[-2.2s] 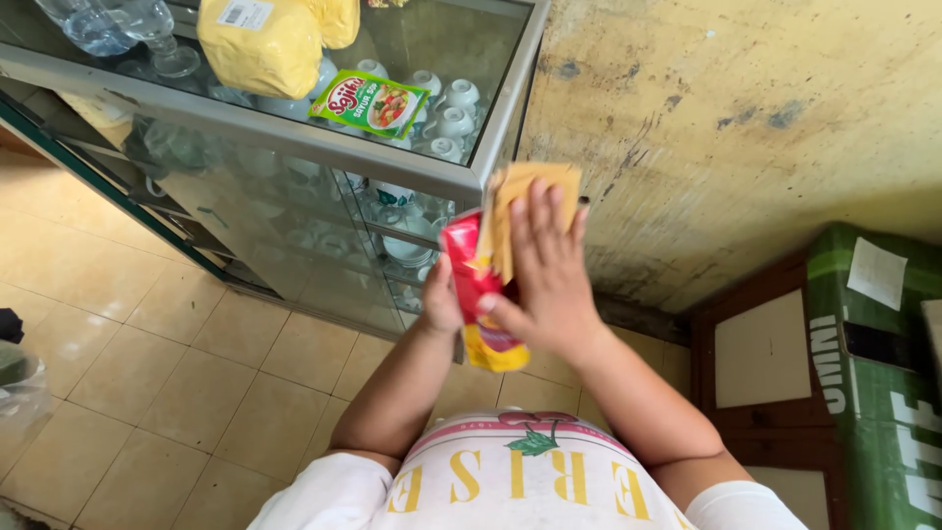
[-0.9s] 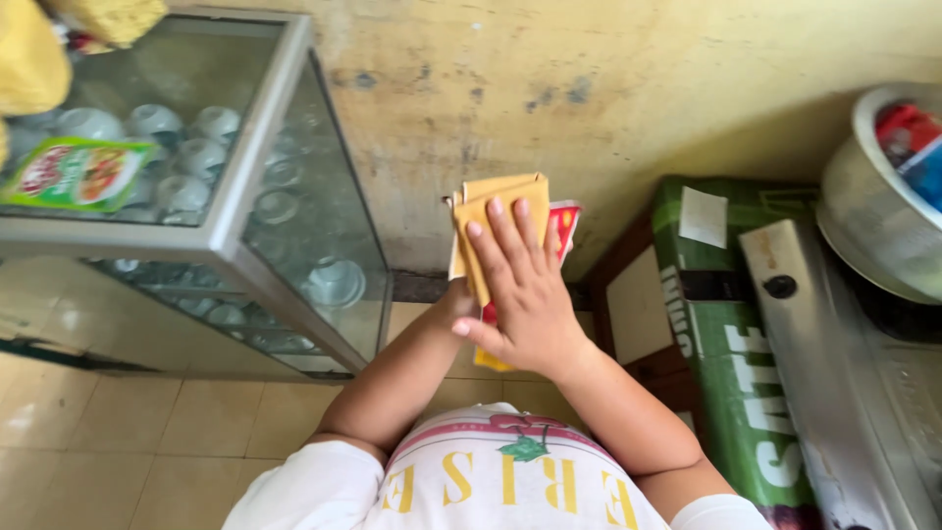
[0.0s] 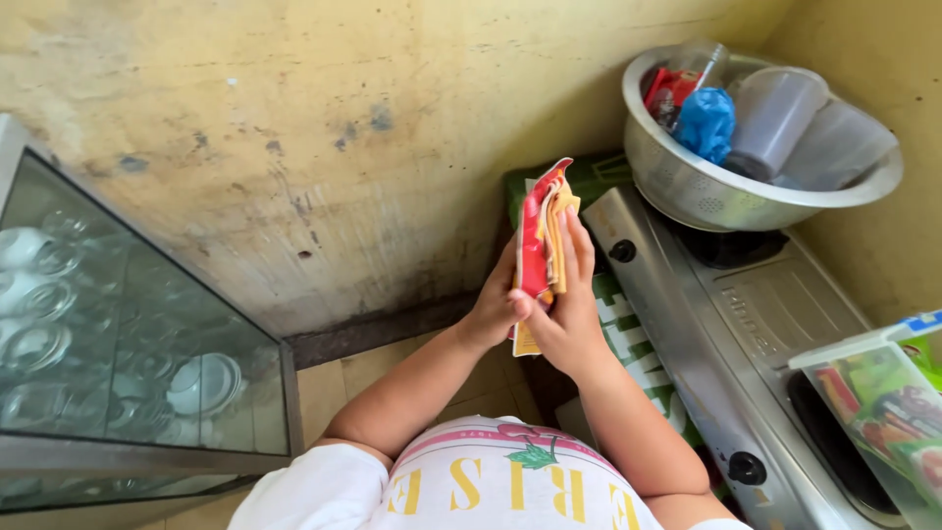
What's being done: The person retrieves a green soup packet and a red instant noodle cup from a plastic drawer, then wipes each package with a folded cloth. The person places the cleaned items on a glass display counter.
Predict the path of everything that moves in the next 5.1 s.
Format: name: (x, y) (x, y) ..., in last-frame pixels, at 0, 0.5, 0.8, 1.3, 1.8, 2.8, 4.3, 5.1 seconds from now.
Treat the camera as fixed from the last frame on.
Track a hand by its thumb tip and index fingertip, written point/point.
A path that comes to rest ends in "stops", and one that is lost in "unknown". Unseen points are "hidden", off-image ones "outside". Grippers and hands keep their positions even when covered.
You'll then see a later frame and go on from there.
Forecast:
red and yellow food pouch: (533, 253) (543, 250) (513, 246) (497, 240) (473, 248) (425, 241) (386, 185) (281, 220)
folded tan cloth: (556, 236) (578, 231) (525, 281) (496, 229) (461, 276) (440, 268) (453, 248) (402, 292)
left hand: (526, 313)/(543, 206) (532, 262)/(567, 216) (457, 239)/(536, 219) (426, 238)/(479, 180) (433, 309)/(448, 232) (403, 250)/(447, 215) (366, 182)/(405, 166) (307, 253)/(278, 188)
right hand: (506, 297)/(555, 219) (546, 278)/(566, 198) (516, 343)/(499, 259) (464, 312)/(465, 207) (427, 384)/(428, 259) (439, 342)/(425, 230) (453, 257)/(435, 217) (399, 284)/(382, 255)

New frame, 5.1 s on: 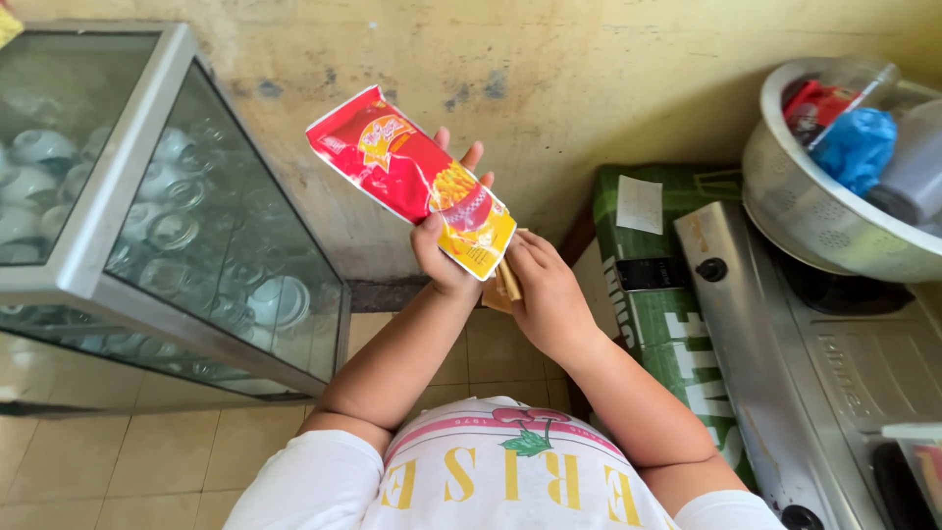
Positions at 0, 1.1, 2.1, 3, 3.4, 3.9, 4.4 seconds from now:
red and yellow food pouch: (414, 180) (339, 272) (396, 281) (528, 285) (566, 255) (555, 249) (556, 264)
folded tan cloth: (503, 283) (267, 240) (457, 265) (569, 212) (606, 207) (582, 219) (542, 203)
left hand: (430, 218)/(418, 147) (273, 297)/(298, 249) (366, 264)/(394, 237) (533, 257)/(561, 226) (574, 211)/(607, 174) (530, 218)/(595, 216) (509, 234)/(553, 154)
right hand: (503, 273)/(497, 241) (260, 265)/(229, 205) (428, 272)/(435, 264) (546, 234)/(580, 169) (593, 234)/(611, 166) (555, 276)/(555, 200) (519, 267)/(515, 185)

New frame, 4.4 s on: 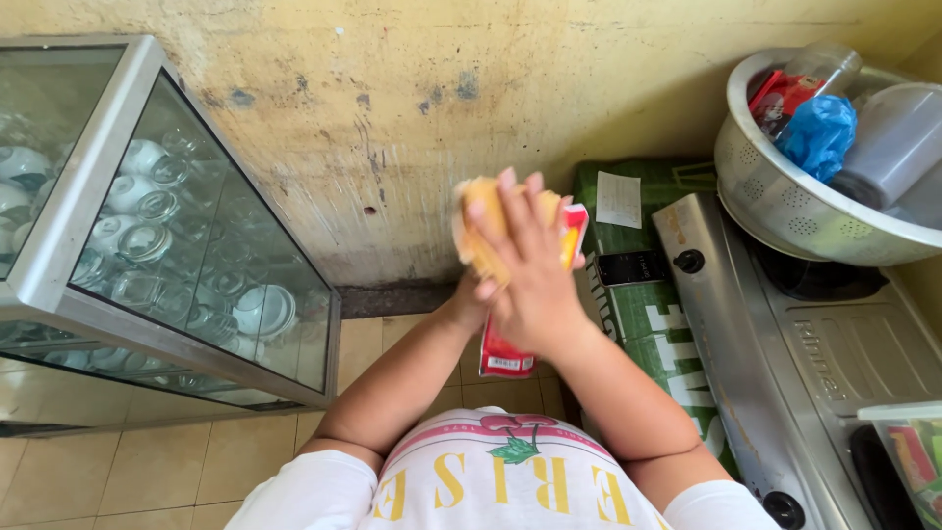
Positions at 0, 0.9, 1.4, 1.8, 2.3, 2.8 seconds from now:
red and yellow food pouch: (518, 287) (524, 238) (527, 229) (502, 216) (501, 237) (484, 206)
folded tan cloth: (497, 225) (551, 208) (555, 190) (521, 197) (521, 199) (463, 256)
left hand: (466, 257)/(514, 170) (516, 222)/(529, 176) (558, 282)/(532, 189) (501, 264)/(507, 225) (499, 287)/(514, 240) (461, 253)/(472, 186)
right hand: (474, 294)/(469, 207) (509, 230)/(554, 164) (535, 208)/(562, 161) (509, 225)/(513, 170) (495, 235)/(528, 149) (436, 336)/(445, 218)

